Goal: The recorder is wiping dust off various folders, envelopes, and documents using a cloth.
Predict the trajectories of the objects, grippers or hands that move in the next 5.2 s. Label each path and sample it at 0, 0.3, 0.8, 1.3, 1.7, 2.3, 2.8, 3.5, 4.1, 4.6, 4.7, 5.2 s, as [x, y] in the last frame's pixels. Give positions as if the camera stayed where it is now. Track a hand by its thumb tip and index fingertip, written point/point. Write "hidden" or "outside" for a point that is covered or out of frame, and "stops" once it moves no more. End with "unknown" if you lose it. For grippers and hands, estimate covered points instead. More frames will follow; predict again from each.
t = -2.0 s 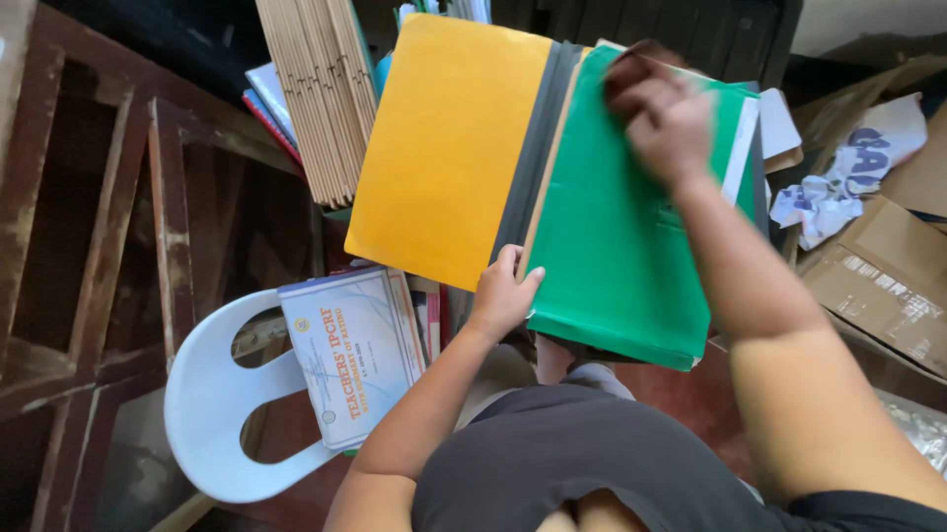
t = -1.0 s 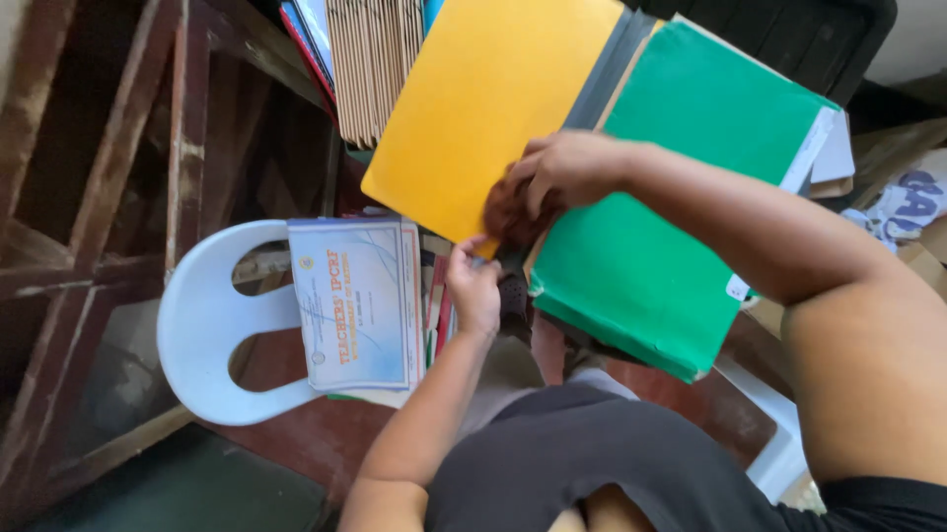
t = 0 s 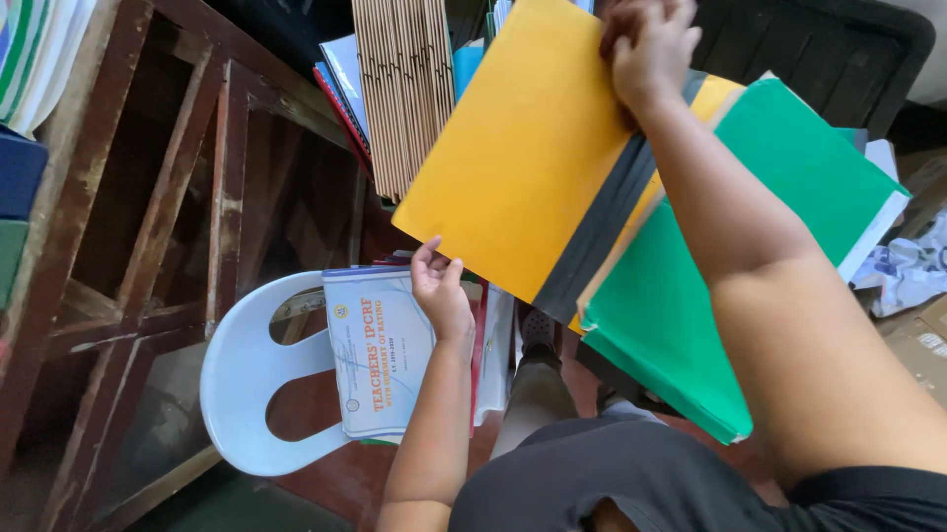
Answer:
brown cloth: [624, 30] [427, 208] outside [655, 61] [845, 224] [828, 330] [896, 317] [821, 327] [872, 182] [922, 237] [946, 271] [915, 318]
green envelope: [740, 251] [740, 251] [740, 251] [740, 251] [740, 251] [728, 254] [748, 239] [675, 248] [672, 253] [666, 248] [674, 245] [653, 255]
yellow folder with gray spine: [518, 148] [537, 132] [527, 144] [531, 156] [543, 182] stops
left hand: [459, 264]/[439, 239] [435, 242]/[412, 202] [443, 230]/[420, 201] [450, 242]/[425, 216] [521, 262]/[520, 239] [633, 308]/[628, 278] [620, 294]/[616, 277] [614, 328]/[589, 311] [601, 333]/[574, 312] [597, 324]/[556, 300] [590, 321]/[546, 300] [566, 332]/[546, 305]
right hand: [628, 40]/[620, 21] [454, 220]/[446, 217] [551, 4]/outside [662, 38]/[651, 40] [843, 246]/[863, 200] [824, 323]/[843, 313] [909, 332]/[923, 313] [815, 355]/[862, 314] [817, 225]/[827, 194] [879, 268]/[899, 249] [910, 289]/outside [885, 337]/[931, 319]

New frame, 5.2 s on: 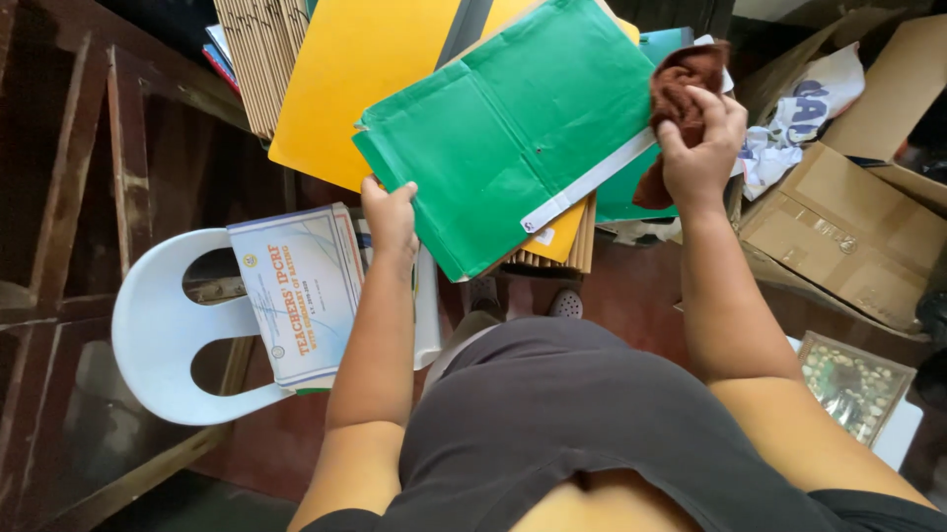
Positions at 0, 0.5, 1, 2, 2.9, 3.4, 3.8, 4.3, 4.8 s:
brown cloth: [681, 96] [691, 101] [754, 99] [724, 14] outside [589, 102] [529, 93] [648, 70] [628, 156]
green envelope: [511, 136] [502, 100] [524, 128] [543, 112] [546, 115] [534, 123] [540, 121] [517, 130] [522, 122]
left hand: [407, 188]/[389, 170] [440, 135]/[422, 99] [436, 204]/[457, 190] [440, 192]/[423, 178] [422, 175]/[427, 172] [429, 198]/[410, 182] [417, 189]/[414, 179] [411, 204]/[414, 193] [437, 192]/[427, 171]
right hand: [667, 124]/[691, 92] [680, 129]/[707, 90] [741, 124]/[770, 87] [704, 49]/[706, 19] [643, 22]/outside [596, 141]/[591, 113] [550, 141]/[517, 124] [648, 106]/[647, 78] [655, 147]/[648, 139]

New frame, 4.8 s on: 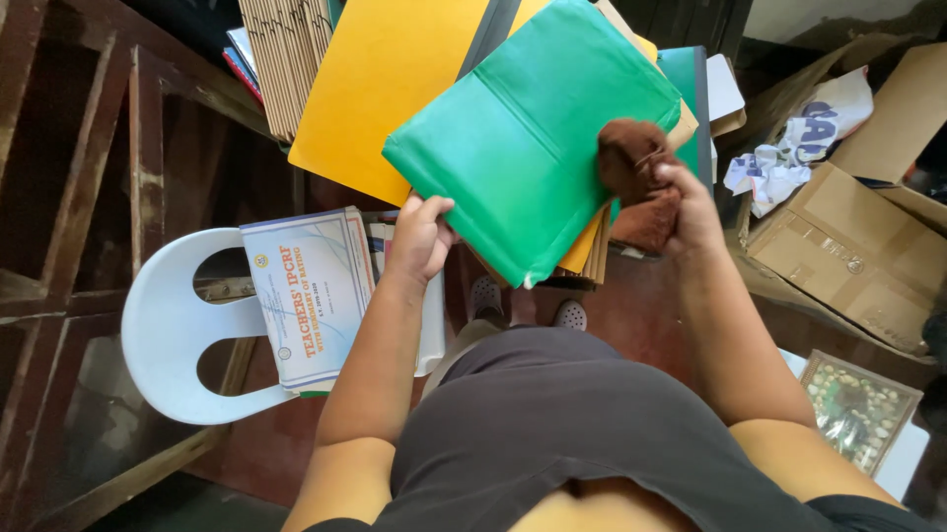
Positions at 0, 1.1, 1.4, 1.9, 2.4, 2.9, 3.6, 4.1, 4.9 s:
brown cloth: [636, 174] [539, 161] [459, 115] [515, 127] [704, 164] [543, 148] [726, 123] [454, 154] [446, 100]
green envelope: [533, 136] [473, 93] [400, 70] [376, 53] stops
brown test paper envelope: [586, 141] [586, 141] [586, 141] [586, 141] [563, 137] [571, 123] [558, 127] [565, 110] [565, 119]
left hand: [447, 203]/[438, 181] [396, 173]/[370, 163] [346, 164]/[318, 151] [306, 156]/[253, 149] [456, 200]/[438, 211] [471, 192]/[438, 187] [454, 201]/[447, 189] [462, 200]/[454, 178] [462, 205]/[450, 183]
right hand: [663, 167]/[657, 158] [543, 161]/[540, 138] [457, 118]/[458, 89] [525, 128]/[529, 89] [727, 176]/[740, 143] [567, 194]/[542, 156] [736, 124]/[734, 95] [483, 178]/[460, 157] [466, 111]/[453, 109]

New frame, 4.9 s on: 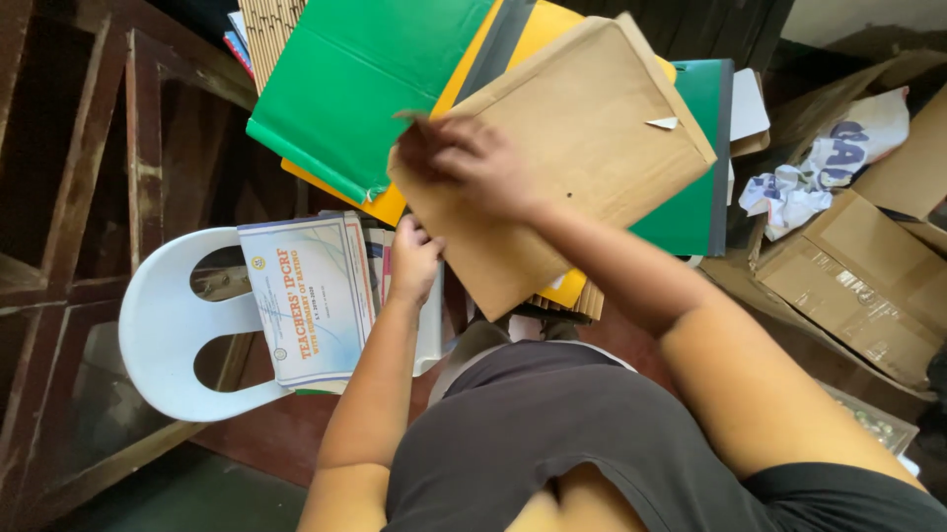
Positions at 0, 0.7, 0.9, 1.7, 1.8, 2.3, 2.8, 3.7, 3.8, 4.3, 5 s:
brown cloth: [422, 148] [496, 180] [571, 166] [630, 245] [622, 246] [776, 159] [570, 149] [667, 36] [720, 53] [483, 166] [435, 124]
brown test paper envelope: [550, 160] [530, 138] [523, 150] [567, 140] [553, 135] [542, 139] [539, 157] [527, 165] [535, 165] [546, 154] [528, 168]
left hand: [442, 240]/[431, 216] [441, 226]/[426, 208] [443, 233]/[427, 214] [457, 205]/[447, 201] [453, 205]/[416, 192] [423, 223]/[433, 210] [451, 254]/[443, 239] [441, 256]/[434, 238] [441, 255]/[435, 239] [443, 235]/[436, 224] [427, 237]/[426, 239]
right hand: [442, 158]/[429, 157] [523, 209]/[502, 209] [575, 181]/[569, 173] [651, 220]/[652, 207] [635, 220]/[643, 200] [718, 181]/[788, 167] [579, 177]/[561, 162] [658, 84]/[654, 54] [711, 85]/[715, 58] [497, 193]/[494, 185] [457, 157]/[440, 139]

